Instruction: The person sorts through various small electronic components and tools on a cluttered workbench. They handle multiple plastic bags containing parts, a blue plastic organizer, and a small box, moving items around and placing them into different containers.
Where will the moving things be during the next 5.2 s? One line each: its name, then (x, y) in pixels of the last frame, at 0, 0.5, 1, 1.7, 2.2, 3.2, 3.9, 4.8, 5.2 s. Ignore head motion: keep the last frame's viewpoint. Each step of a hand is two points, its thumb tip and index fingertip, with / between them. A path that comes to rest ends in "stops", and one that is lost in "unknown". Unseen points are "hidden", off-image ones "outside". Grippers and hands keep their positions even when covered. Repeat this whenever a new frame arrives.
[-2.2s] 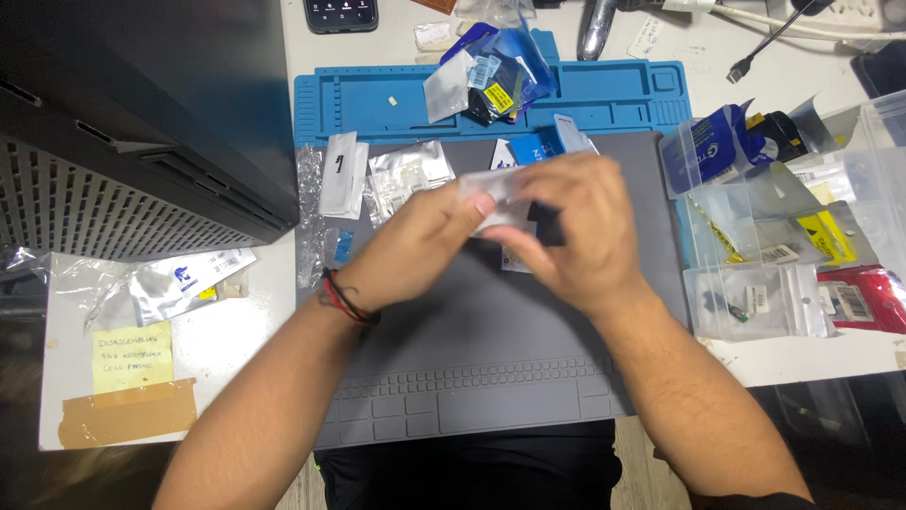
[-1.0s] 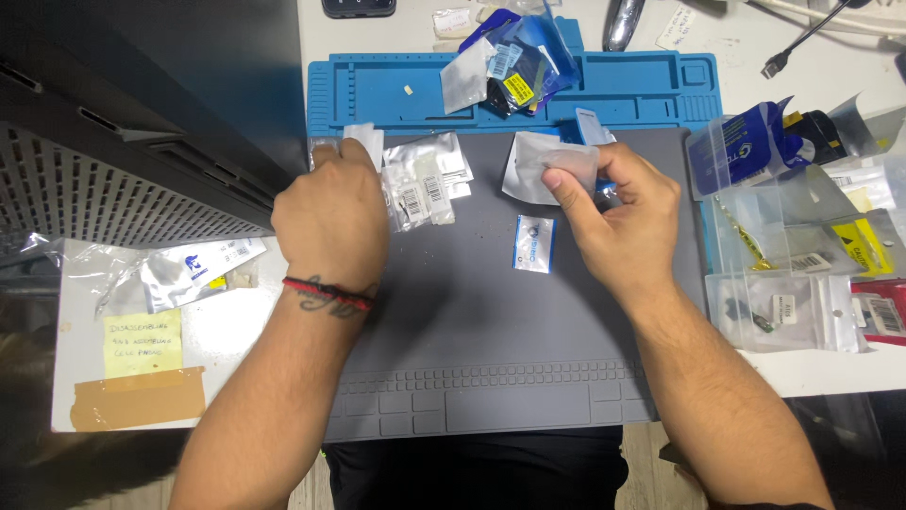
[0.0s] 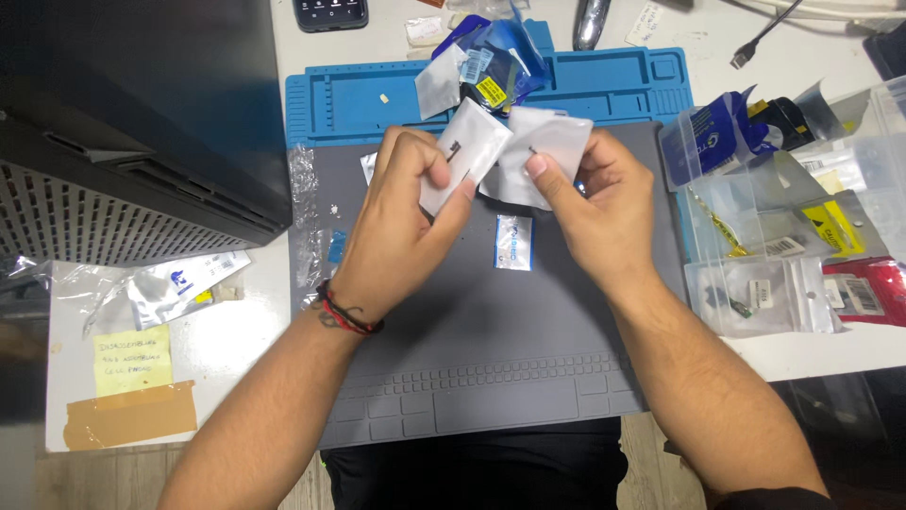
white translucent pouch with thin dark part: (541, 159) (548, 167) (517, 166) (558, 183) (550, 188) (557, 178) stops
folded white pouch with black part: (464, 153) (475, 147) (473, 150) (531, 177) (530, 182) (516, 185) stops
small clear bag with barcode label: (311, 276) (311, 276) (311, 276) hidden hidden (389, 249) (468, 229) (468, 232) (518, 164)
long crinkled clear plastic bag: (303, 198) (303, 198) (303, 198) (303, 198) (303, 198) (303, 198) (303, 198) (303, 198) (328, 170)
left hand: (462, 184)/(439, 184) (462, 176)/(453, 157) (491, 189)/(490, 159) (378, 170)/(399, 102) (356, 250)/(327, 230) (368, 256)/(373, 243) (462, 242)/(473, 234) (449, 239)/(438, 219) (349, 212)/(329, 198)
right hand: (533, 159)/(542, 141) (546, 165)/(549, 155) (526, 167)/(533, 136) (563, 166)/(560, 126) (563, 164)/(557, 125) (499, 220)/(500, 178) (470, 238)/(467, 216) (483, 224)/(484, 214) (528, 170)/(544, 129)

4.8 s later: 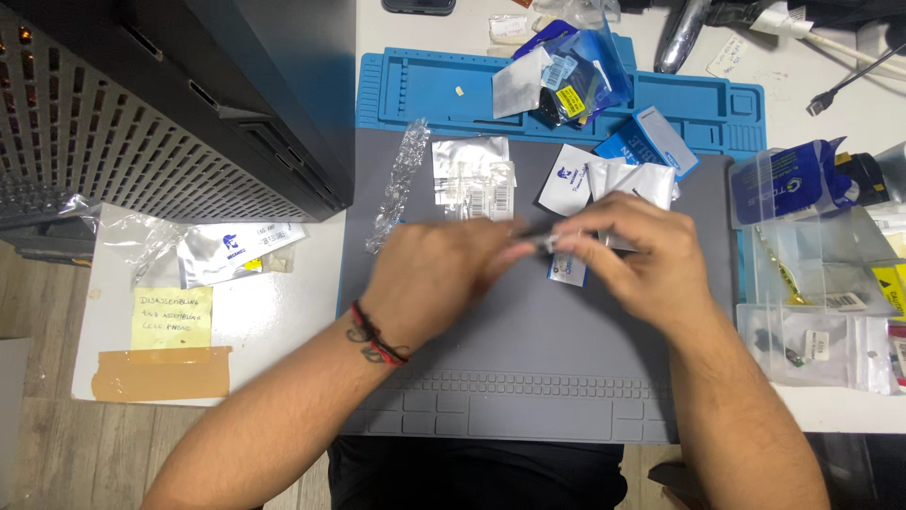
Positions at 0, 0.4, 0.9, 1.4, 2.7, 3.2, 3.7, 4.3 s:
small clear bag with barcode label: (546, 242) (603, 183) (620, 194) (627, 177) stops
long crinkled clear plastic bag: (398, 184) (414, 157) (464, 152) (541, 239) (564, 227) (534, 244) (523, 247) (533, 244)
silver anti-static bag with yellow caution label: (470, 163) (470, 163) (517, 154) (518, 140) stops
clear packet with two barcode labels: (486, 193) (486, 193) (511, 204) (517, 190) stops
left hand: (523, 247)/(513, 224) (410, 201)/(392, 185) (442, 170)/(449, 166) (518, 241)/(537, 233) (525, 266)/(552, 239) (521, 225)/(539, 201) (523, 236)/(533, 220) (506, 244)/(521, 243)
right hand: (556, 236)/(559, 226) (604, 188)/(632, 150) (578, 207)/(599, 163) (546, 226)/(561, 226) (582, 208)/(593, 205) (538, 253)/(540, 249) (536, 254)/(554, 206) (541, 235)/(545, 230)

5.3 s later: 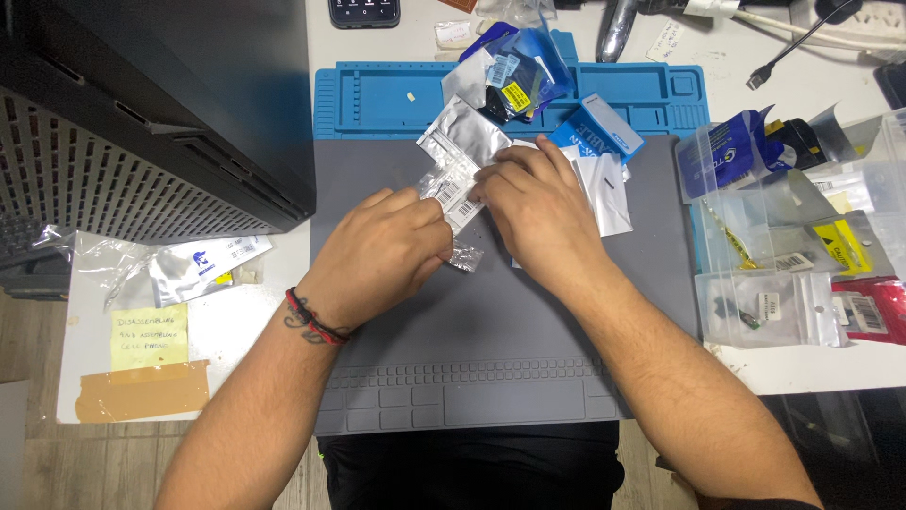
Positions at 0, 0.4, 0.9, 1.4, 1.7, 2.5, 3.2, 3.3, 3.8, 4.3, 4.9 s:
long crinkled clear plastic bag: (462, 255) (428, 211) (477, 214) (470, 216) (466, 218) (454, 226) (454, 226) (454, 226) (454, 226) hidden hidden
silver anti-static bag with yellow caution label: (463, 137) (463, 137) (463, 137) (463, 137) (463, 137) (460, 139) (447, 156) (443, 156) (433, 140) stops
black foil pouch with gold edge: (501, 102) (501, 102) (501, 102) (501, 102) (501, 102) (502, 95) (539, 74) (532, 95) (490, 197) (485, 203) (467, 198)
blue translucent bag with yellow label: (525, 69) (525, 69) (525, 69) (525, 69) (525, 69) (507, 71) (526, 73) (522, 90) (491, 184) (496, 184) (497, 177)
left hand: (447, 250)/(444, 253) (416, 213)/(407, 215) (476, 233)/(454, 230) (469, 206)/(440, 201) (454, 215)/(444, 214) (477, 224)/(460, 177) (471, 205)/(437, 202) (470, 196)/(446, 182) (473, 191)/(471, 180) (476, 194)/(477, 184) (461, 181)/(464, 165)
right hand: (486, 203)/(475, 196) (471, 198)/(472, 194) (507, 173)/(516, 182) (459, 230)/(468, 224) (493, 202)/(495, 194) (501, 122)/(507, 55) (548, 77)/(551, 38) (548, 100)/(556, 70) (503, 175)/(494, 169) (513, 183)/(506, 168) (559, 125)/(564, 78)

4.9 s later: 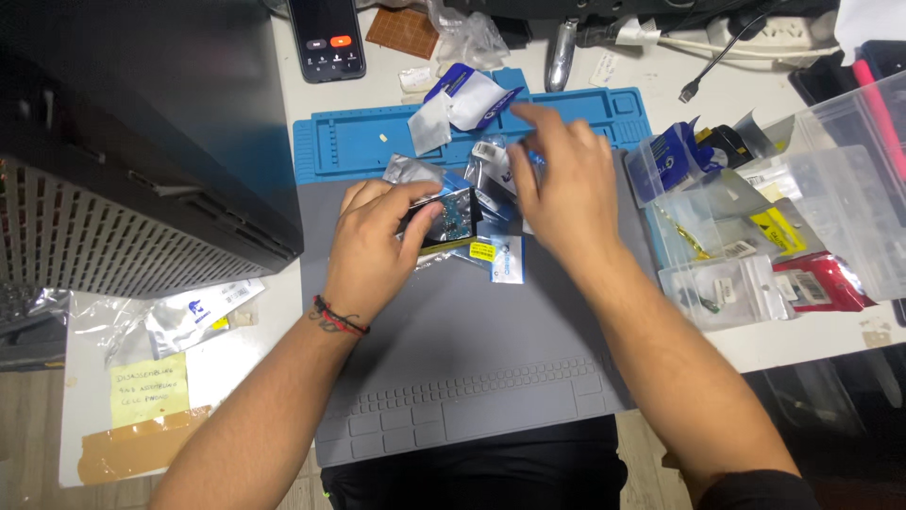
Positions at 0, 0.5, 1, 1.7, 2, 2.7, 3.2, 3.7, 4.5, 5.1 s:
black foil pouch with gold edge: (442, 222) (452, 252) (455, 262) stops
blue and white G-Tools pouch: (474, 98) (471, 89) (453, 182) (469, 219) (459, 223) (463, 240) (483, 235) (481, 238) (489, 222) (479, 215)
small white square pouch: (430, 126) (428, 124) (399, 125) stops
left hand: (435, 208)/(436, 194) (455, 232)/(453, 220) (435, 211)/(431, 230) (440, 216)/(440, 221) (439, 218)/(437, 190) (464, 241)/(449, 240) (475, 247)/(479, 244) (464, 233)/(467, 224) (470, 238)/(464, 199) (455, 223)/(457, 217)
right hand: (516, 150)/(515, 110) (502, 127)/(488, 94) (487, 206)/(476, 187) (492, 251)/(510, 202) (478, 276)/(478, 247) (469, 264)/(500, 251) (479, 245)/(493, 206) (501, 211)/(503, 229) (515, 194)/(529, 232) (494, 213)/(500, 207)

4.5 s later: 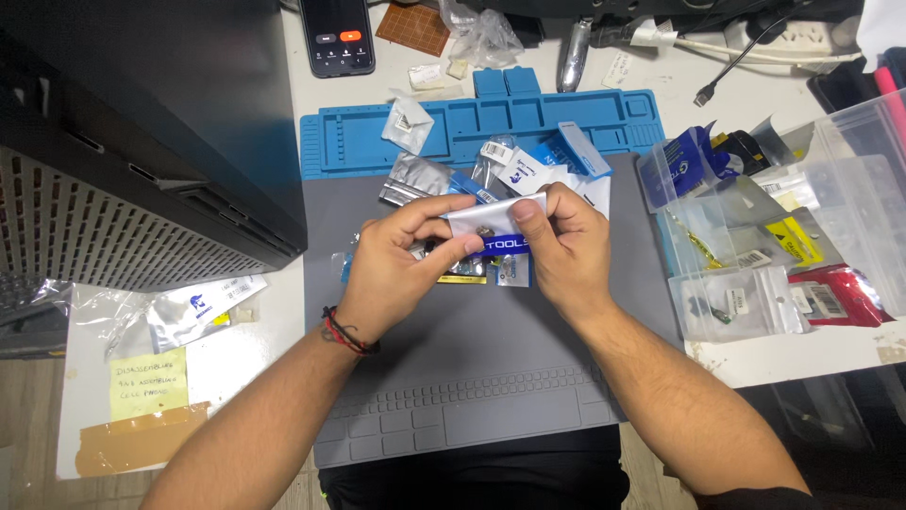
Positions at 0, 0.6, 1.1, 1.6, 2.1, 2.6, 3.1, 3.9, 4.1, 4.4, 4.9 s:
blue and white G-Tools pouch: (495, 227) (487, 219) (485, 218) (485, 225) (479, 219) (510, 225) (708, 165) (670, 174) (680, 172) (673, 172) (682, 168)
left hand: (476, 242)/(471, 202) (461, 227)/(463, 221) (457, 218)/(452, 241) (462, 218)/(461, 232) (449, 220)/(450, 182) (464, 229)/(469, 188) (466, 243)/(467, 215) (463, 244)/(462, 218) (464, 242)/(461, 218) (458, 239)/(455, 215) (417, 196)/(415, 171)
right hand: (523, 198)/(537, 237) (502, 217)/(508, 211) (496, 219)/(500, 203) (502, 230)/(512, 206) (500, 217)/(503, 183) (540, 226)/(539, 197) (729, 156)/(736, 125) (674, 155)/(711, 126) (696, 161)/(714, 121) (695, 158)/(694, 139) (520, 205)/(525, 167)

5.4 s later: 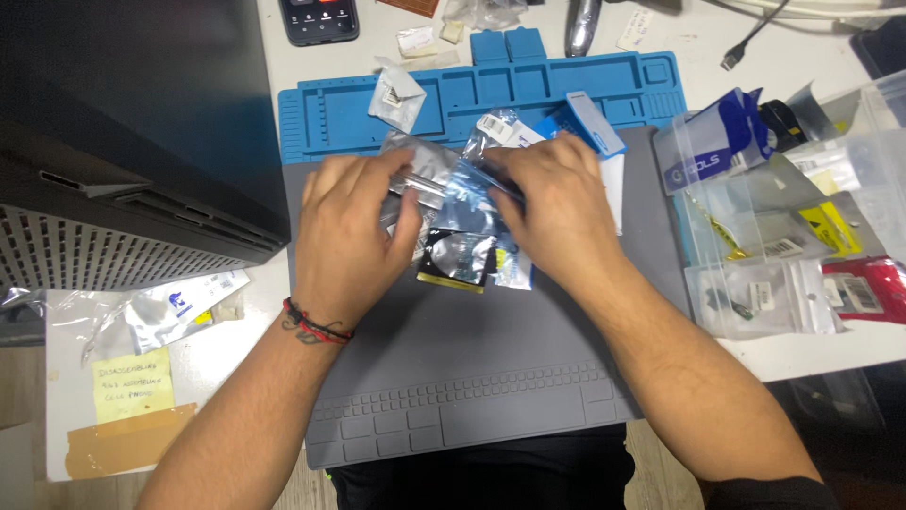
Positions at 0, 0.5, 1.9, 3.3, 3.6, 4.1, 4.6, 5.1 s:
silver anti-static bag with yellow caution label: (419, 170) (417, 182) (444, 199) (470, 182) (478, 190) (475, 205) (475, 265) (469, 297)
blue translucent bag with yellow label: (478, 198) (488, 198) (501, 265) stops
left hand: (404, 191)/(408, 154) (384, 164)/(391, 156) (427, 200)/(376, 127) (431, 217)/(453, 183) (441, 229)/(465, 199) (459, 237)/(454, 214) (453, 298)/(450, 255) (430, 293)/(456, 248)
right hand: (494, 197)/(488, 161) (485, 189)/(489, 136) (463, 216)/(463, 197) (482, 196)/(507, 138) (485, 190)/(504, 155) (482, 193)/(499, 184) (469, 232)/(474, 231) (474, 231)/(486, 246)

